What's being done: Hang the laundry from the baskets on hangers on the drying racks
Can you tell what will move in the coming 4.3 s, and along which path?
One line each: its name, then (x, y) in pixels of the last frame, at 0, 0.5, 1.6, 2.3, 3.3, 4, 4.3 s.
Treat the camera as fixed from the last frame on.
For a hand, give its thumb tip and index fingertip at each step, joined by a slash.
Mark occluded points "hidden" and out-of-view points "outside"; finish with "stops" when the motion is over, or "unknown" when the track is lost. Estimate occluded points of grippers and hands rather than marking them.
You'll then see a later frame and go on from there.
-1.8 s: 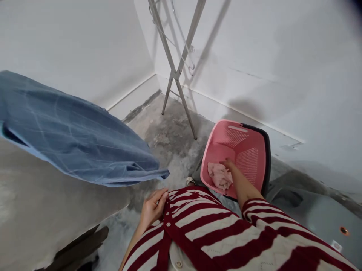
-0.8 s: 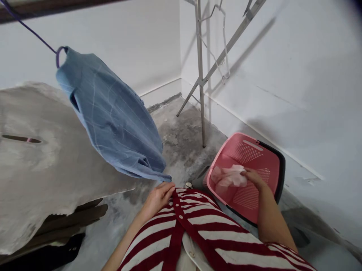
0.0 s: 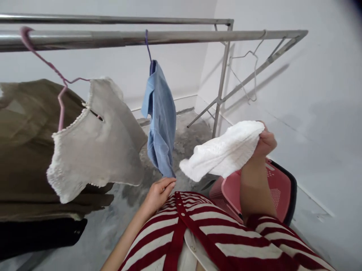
small white garment: (225, 151) (200, 161) (186, 165) (190, 156) (207, 155) (215, 159) (208, 153)
left hand: (173, 183)/(177, 182) (184, 169)/(181, 151) (194, 147)/(193, 149) (167, 133)/(172, 128) (179, 152)/(180, 153) (193, 153)/(194, 152) (179, 126)/(180, 125)
right hand: (258, 132)/(256, 130) (211, 138)/(211, 135) (192, 161)/(191, 154) (207, 159)/(203, 153) (232, 128)/(231, 130) (241, 132)/(240, 136) (249, 144)/(249, 146)

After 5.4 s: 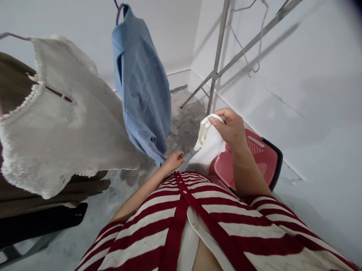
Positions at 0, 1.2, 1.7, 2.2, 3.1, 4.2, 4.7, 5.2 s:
small white garment: (208, 145) (204, 138) (205, 136) (201, 135) (211, 146) (183, 158) (178, 160) (179, 143)
white wire hanger: (250, 34) (250, 34) (250, 34) (250, 34) (250, 34) (253, 33) (265, 13) (246, 74)
left hand: (186, 154)/(184, 153) (171, 133)/(168, 140) (167, 115)/(165, 115) (166, 114)/(168, 121) (184, 151)/(176, 157) (178, 150)/(181, 146) (171, 151)/(176, 147) (175, 121)/(175, 120)
right hand: (211, 119)/(214, 120) (243, 120)/(248, 121) (247, 112)/(250, 115) (240, 109)/(246, 114) (245, 114)/(248, 118) (251, 74)/(260, 67) (255, 50)/(250, 54) unknown

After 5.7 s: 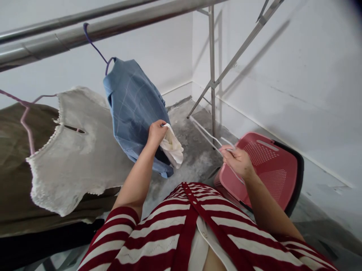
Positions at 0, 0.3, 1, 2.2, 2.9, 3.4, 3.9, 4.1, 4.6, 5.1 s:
small white garment: (173, 146) (173, 150) (181, 151) (172, 171) (172, 161) (179, 169) (180, 170) (178, 170) (180, 167) (187, 158)
white wire hanger: (218, 145) (205, 160) (197, 159) (189, 163) (162, 149) (170, 150) (169, 156) (167, 161) (170, 162) (155, 154)
left hand: (166, 127)/(167, 126) (167, 131)/(168, 128) (188, 151)/(188, 148) (163, 165)/(162, 164) (141, 162)/(141, 162) (149, 162)/(150, 161) (151, 161)/(154, 161) (152, 166)/(155, 163) (160, 166)/(162, 163) (138, 161)/(142, 159)
right hand: (220, 151)/(217, 151) (214, 159)/(215, 170) (208, 155)/(208, 163) (190, 160)/(191, 159) (208, 142)/(209, 141) (235, 140)/(225, 144) (224, 139)/(216, 147) (223, 138)/(217, 146) (214, 141)/(212, 141) (233, 141)/(238, 140)

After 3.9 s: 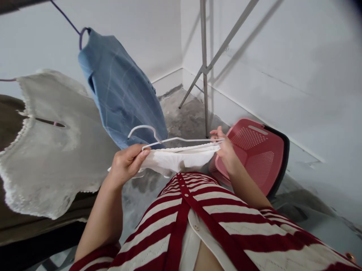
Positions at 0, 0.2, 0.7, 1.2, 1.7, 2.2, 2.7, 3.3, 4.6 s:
small white garment: (178, 160) (176, 160) (179, 156) (185, 146) (190, 148) (179, 149) (183, 149) (182, 155) (184, 144)
white wire hanger: (167, 145) (165, 151) (167, 151) (152, 144) (158, 140) (154, 139) (159, 141) (167, 141) (225, 115)
left hand: (148, 152)/(151, 152) (149, 158)/(152, 154) (158, 157)/(159, 153) (134, 153)/(137, 151) (139, 151)/(142, 149) (136, 149)/(140, 147) (139, 152)/(143, 150) (150, 150)/(153, 148) (119, 135)/(122, 135)
right hand: (221, 125)/(212, 134) (219, 124)/(214, 133) (212, 127)/(210, 128) (231, 126)/(235, 124) (237, 130)/(242, 127) (220, 131)/(219, 123) (217, 131)/(218, 127) (218, 135)/(218, 136) (245, 126)/(247, 122)

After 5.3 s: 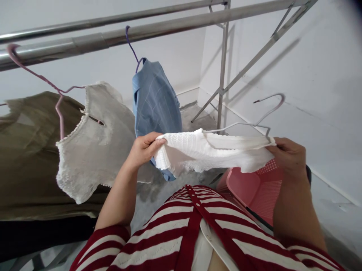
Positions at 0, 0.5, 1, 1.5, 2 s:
small white garment: (209, 153) (209, 156) (213, 156) (207, 152) (201, 156)
white wire hanger: (249, 132) (242, 134) (224, 134) (200, 133) (208, 140)
left hand: (164, 141)/(165, 143) (161, 139)/(164, 135) (182, 143)/(184, 142) (183, 138)/(184, 136) (189, 144)/(191, 142)
right hand: (264, 146)/(266, 142) (263, 145)/(265, 142) (254, 143)/(253, 143) (248, 146)/(248, 137) (250, 148)/(244, 142)

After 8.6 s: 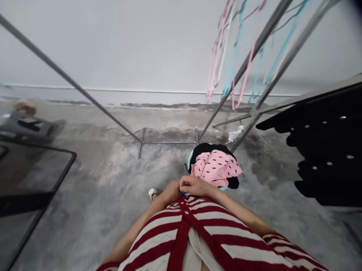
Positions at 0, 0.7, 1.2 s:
white garment with blue trim: hidden (142, 155) (141, 147)
left hand: (183, 191)/(187, 188) (122, 156)/(130, 150) (133, 141)/(141, 139)
right hand: (182, 191)/(181, 190) (163, 152)/(158, 145) (151, 148)/(148, 143)

